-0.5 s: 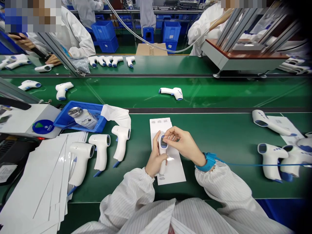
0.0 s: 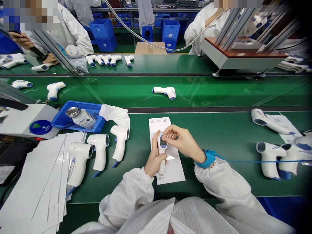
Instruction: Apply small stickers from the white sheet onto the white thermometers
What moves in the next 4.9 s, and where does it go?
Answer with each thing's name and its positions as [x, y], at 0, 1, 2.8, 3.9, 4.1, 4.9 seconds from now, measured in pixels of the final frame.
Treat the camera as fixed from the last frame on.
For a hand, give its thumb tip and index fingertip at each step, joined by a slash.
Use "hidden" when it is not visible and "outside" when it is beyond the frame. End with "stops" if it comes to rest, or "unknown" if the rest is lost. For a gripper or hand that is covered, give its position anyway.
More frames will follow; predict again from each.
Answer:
white and blue thermometer: [162, 150] [162, 150] [151, 80] stops
white and blue thermometer: [166, 92] [166, 92] [127, 86] [149, 152] [150, 152] [160, 155]
left hand: [167, 157]/[159, 131] [165, 144]/[158, 131] [114, 127]/[109, 121] [155, 146]/[147, 133] [156, 147]/[148, 134] [167, 149]/[157, 136]
right hand: [164, 138]/[165, 136] [163, 138]/[163, 135] [133, 91]/[133, 87] [162, 154]/[159, 155] [160, 153]/[158, 154] [167, 151]/[167, 153]

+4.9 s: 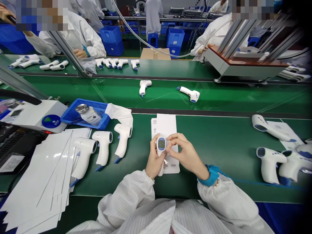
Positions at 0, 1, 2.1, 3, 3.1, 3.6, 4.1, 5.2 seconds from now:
white and blue thermometer: [161, 151] [161, 150] [160, 149] [154, 139] [154, 139] [153, 138] [159, 146] [166, 100]
left hand: [168, 148]/[158, 135] [168, 149]/[159, 135] [161, 143]/[159, 135] [158, 140]/[155, 132] [158, 141]/[154, 131] [157, 140]/[153, 130] [167, 152]/[159, 131] [148, 106]/[147, 99]
right hand: [167, 149]/[168, 150] [163, 139]/[163, 140] [163, 139]/[163, 140] [164, 141]/[166, 143] [165, 140]/[166, 139] [162, 146]/[164, 138] [160, 140]/[160, 134] [162, 108]/[163, 100]

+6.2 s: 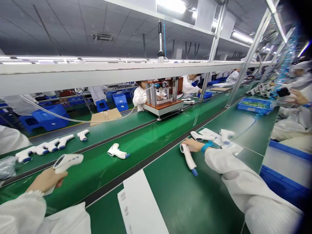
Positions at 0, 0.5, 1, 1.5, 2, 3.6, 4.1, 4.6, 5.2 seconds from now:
white and blue thermometer: [64, 166] outside hidden hidden outside hidden hidden hidden outside
white and blue thermometer: [188, 158] [197, 158] stops
glossy white sticker backing sheet: [142, 207] [148, 226] hidden hidden hidden hidden hidden hidden hidden
left hand: [75, 170]/[63, 177] [47, 233]/[41, 202] unknown
right hand: [182, 144]/[181, 142] [152, 212]/[157, 204] outside unknown

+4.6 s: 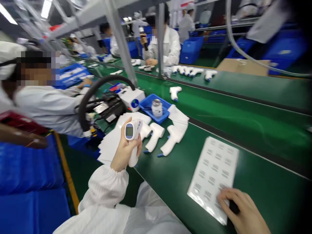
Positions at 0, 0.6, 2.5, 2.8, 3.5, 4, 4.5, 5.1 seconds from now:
white and blue thermometer: [133, 137] [208, 182] [208, 182] [208, 182] [214, 185] [211, 180] [216, 185] [216, 186]
left hand: [142, 141]/[132, 121] [222, 186]/[213, 162] [221, 184]/[212, 163] [223, 187]/[214, 163] [224, 193]/[223, 169] [225, 188]/[220, 165] [230, 193]/[222, 167] [223, 197]/[221, 167]
right hand: [219, 200]/[220, 203] [225, 204]/[226, 209] outside [248, 213]/[241, 205] [224, 199]/[221, 199] [223, 199]/[221, 199] [231, 201]/[229, 205] [229, 181]/[229, 184]

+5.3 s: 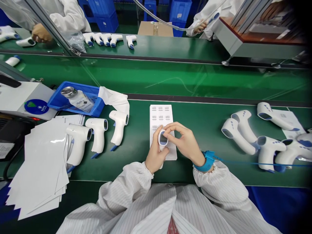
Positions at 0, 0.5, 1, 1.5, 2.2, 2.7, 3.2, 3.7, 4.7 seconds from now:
white and blue thermometer: [163, 143] [163, 144] [162, 143] [162, 143] [162, 143] [160, 143] [157, 132] [160, 143] [164, 145]
left hand: [168, 147]/[162, 126] [168, 145]/[161, 126] [163, 142]/[160, 126] [163, 143]/[161, 126] [164, 143]/[161, 127] [160, 133]/[161, 127] [161, 135]/[159, 125] [163, 136]/[158, 122] [168, 154]/[164, 122]
right hand: [165, 133]/[165, 135] [165, 133]/[165, 135] [165, 133]/[165, 135] [166, 133]/[166, 135] [166, 134]/[166, 135] [168, 130]/[168, 131] [166, 139]/[170, 137] [165, 136]/[170, 128] [165, 126]/[168, 127]

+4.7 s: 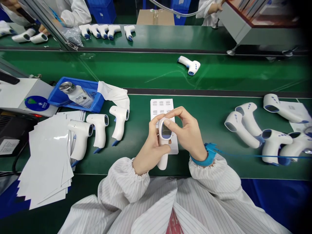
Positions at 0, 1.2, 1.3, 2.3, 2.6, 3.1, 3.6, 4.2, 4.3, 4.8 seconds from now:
white and blue thermometer: [164, 138] [124, 32] stops
white and blue thermometer: [190, 65] [160, 93] [158, 95] [159, 129] stops
left hand: [169, 148]/[165, 116] [136, 113]/[138, 109] [137, 109]/[143, 106] [166, 125]/[157, 112] [167, 125]/[159, 111] [167, 130]/[158, 112] [167, 131]/[158, 112] [163, 125]/[157, 112] stops

